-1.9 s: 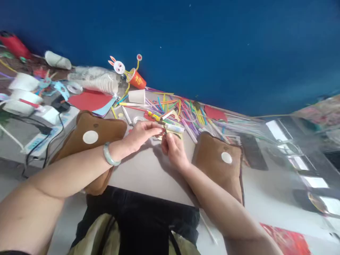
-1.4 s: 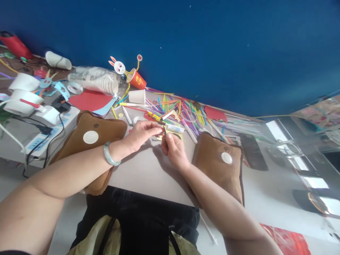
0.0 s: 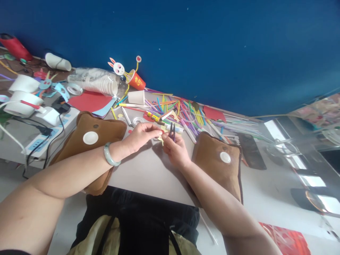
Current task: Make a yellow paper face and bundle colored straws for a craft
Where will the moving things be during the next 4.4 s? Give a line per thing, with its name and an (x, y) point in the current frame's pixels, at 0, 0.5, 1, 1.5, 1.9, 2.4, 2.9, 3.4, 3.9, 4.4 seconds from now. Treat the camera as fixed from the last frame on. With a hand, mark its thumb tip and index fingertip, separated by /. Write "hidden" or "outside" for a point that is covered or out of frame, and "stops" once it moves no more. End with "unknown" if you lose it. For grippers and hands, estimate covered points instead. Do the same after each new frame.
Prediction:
small black thread snips: (172, 132) (165, 135) stops
right hand: (162, 134)/(165, 138) (169, 130)/(161, 140) (167, 130)/(161, 142) stops

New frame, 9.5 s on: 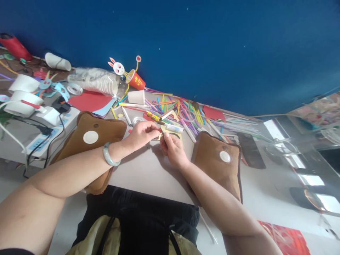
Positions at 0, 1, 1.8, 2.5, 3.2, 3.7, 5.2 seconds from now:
small black thread snips: (163, 135) (174, 130) (173, 131) (169, 131) (163, 138) (162, 138) (172, 131)
right hand: (165, 131)/(162, 144) (165, 132)/(167, 137) (165, 132)/(168, 138) (165, 131)/(164, 140) (165, 131)/(157, 143) (165, 132)/(158, 144) (164, 134)/(165, 138)

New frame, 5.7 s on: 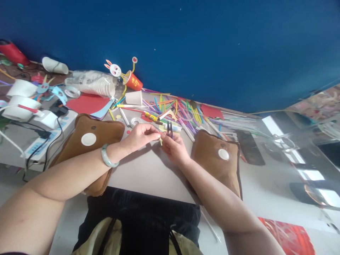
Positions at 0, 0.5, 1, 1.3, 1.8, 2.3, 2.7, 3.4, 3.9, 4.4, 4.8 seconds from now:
small black thread snips: (169, 130) (168, 133) (163, 135) stops
right hand: (161, 134)/(164, 139) (170, 127)/(162, 137) (165, 129)/(161, 142) (166, 129)/(161, 142) (166, 128)/(160, 142) (165, 129)/(161, 143) (165, 129)/(161, 143) (164, 130)/(160, 144) stops

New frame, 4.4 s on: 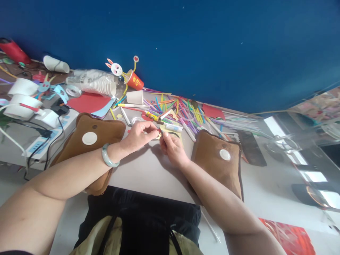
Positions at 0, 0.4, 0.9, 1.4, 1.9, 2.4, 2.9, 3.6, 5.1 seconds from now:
small black thread snips: (162, 135) (162, 135) (162, 135) (162, 135) (163, 132) (170, 131) (171, 131) (171, 131) (165, 135)
right hand: (164, 130)/(162, 145) (164, 130)/(163, 145) (164, 130)/(163, 145) (163, 130)/(163, 146) (166, 128)/(164, 143) (160, 134)/(163, 138) (162, 133)/(165, 137) (163, 134)/(165, 139) (168, 128)/(161, 141)

